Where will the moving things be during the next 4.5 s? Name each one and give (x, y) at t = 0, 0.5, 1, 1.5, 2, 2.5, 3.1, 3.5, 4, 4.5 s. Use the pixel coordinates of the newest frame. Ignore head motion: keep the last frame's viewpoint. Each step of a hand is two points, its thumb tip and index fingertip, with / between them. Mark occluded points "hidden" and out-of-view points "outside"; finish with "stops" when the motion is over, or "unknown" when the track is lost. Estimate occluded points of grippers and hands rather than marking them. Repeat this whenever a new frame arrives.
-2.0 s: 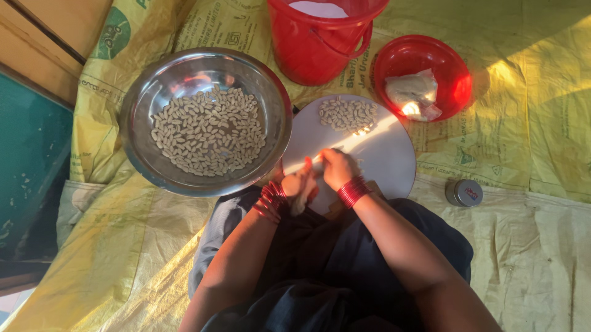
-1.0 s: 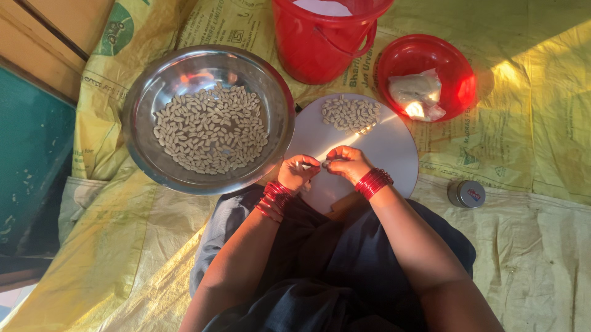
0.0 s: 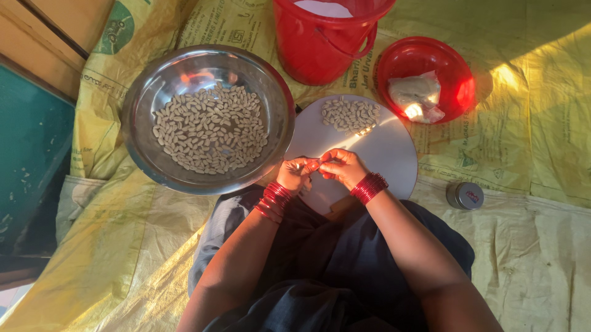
pale lump of dough: (306, 184) (306, 184) (296, 185) (300, 189) (299, 191) (301, 191) (303, 193) (304, 201) (301, 191) (304, 186)
left hand: (316, 165)/(320, 165) (314, 162)/(316, 167) (293, 153)/(297, 163) (310, 169)/(313, 165) (305, 167)/(311, 173) (291, 149)/(297, 149) (297, 149)/(315, 155) (320, 177)/(330, 186) (315, 167)/(320, 162) (316, 166)/(317, 160)
right hand: (323, 166)/(324, 162) (318, 166)/(315, 148) (379, 128)/(376, 128) (357, 150)/(355, 148) (355, 155)/(354, 151) (345, 152)/(342, 149) (309, 174)/(309, 169) (344, 148)/(344, 144) (338, 162)/(337, 155) (325, 166)/(326, 162)

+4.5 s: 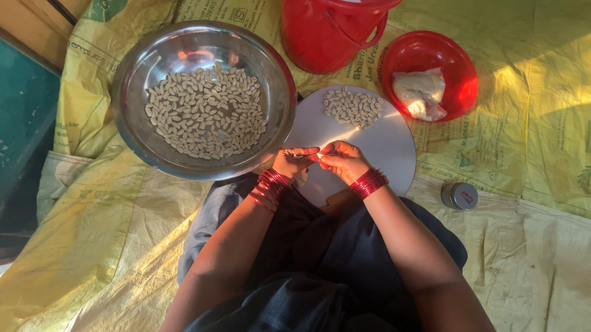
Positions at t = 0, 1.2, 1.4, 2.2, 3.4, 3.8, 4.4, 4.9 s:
left hand: (316, 157)/(318, 151) (315, 157)/(317, 160) (314, 157)/(316, 162) (300, 145)/(302, 156) (291, 135)/(316, 143) (300, 141)/(323, 160) (312, 155)/(318, 155) (315, 157)/(315, 153)
right hand: (326, 158)/(328, 153) (321, 165)/(315, 147) (320, 162)/(317, 141) (385, 130)/(382, 132) (313, 165)/(316, 159) (317, 162)/(316, 156) (339, 148)/(335, 146) (321, 154)/(321, 150)

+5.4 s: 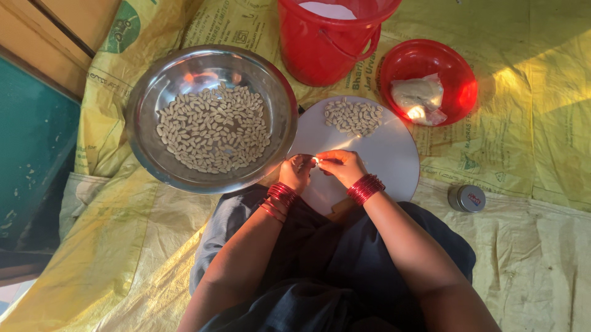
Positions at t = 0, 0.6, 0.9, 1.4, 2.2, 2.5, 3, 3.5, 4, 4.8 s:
left hand: (313, 164)/(313, 163) (319, 166)/(320, 172) (315, 164)/(317, 174) (317, 170)/(318, 172) (314, 171)/(319, 167) (317, 174)/(318, 169) (318, 172)/(320, 170) (316, 168)/(316, 169) (306, 160)/(308, 172) (290, 147)/(314, 163)
right hand: (322, 163)/(319, 158) (318, 177)/(320, 160) (323, 169)/(322, 151) (321, 170)/(324, 152) (370, 150)/(370, 146) (353, 157)/(356, 152) (347, 156)/(344, 151) (321, 170)/(319, 165) (376, 136)/(377, 141) (357, 154)/(360, 152)

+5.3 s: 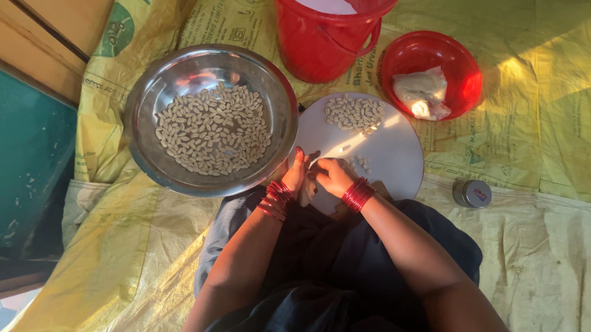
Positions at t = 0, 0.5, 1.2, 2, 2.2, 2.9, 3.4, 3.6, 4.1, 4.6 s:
pale lump of dough: (307, 189) (309, 193) (309, 188) (309, 184) (309, 186) (309, 198) (307, 196) (311, 193) (321, 196) (323, 194)
left hand: (297, 150)/(319, 155) (303, 151)/(326, 164) (323, 168)/(323, 162) (320, 161)/(319, 162) (318, 164)/(319, 164) (318, 177)/(319, 181) (321, 177)/(319, 183) (312, 165)/(317, 177) (335, 177)/(332, 178) (326, 172)/(331, 172)
right hand: (317, 173)/(317, 170) (341, 153)/(336, 150) (330, 163)/(329, 157) (328, 161)/(326, 155) (326, 163)/(325, 156) (325, 182)/(321, 173) (331, 177)/(331, 174) (357, 151)/(354, 157) (381, 144)/(384, 136) (366, 149)/(366, 142)

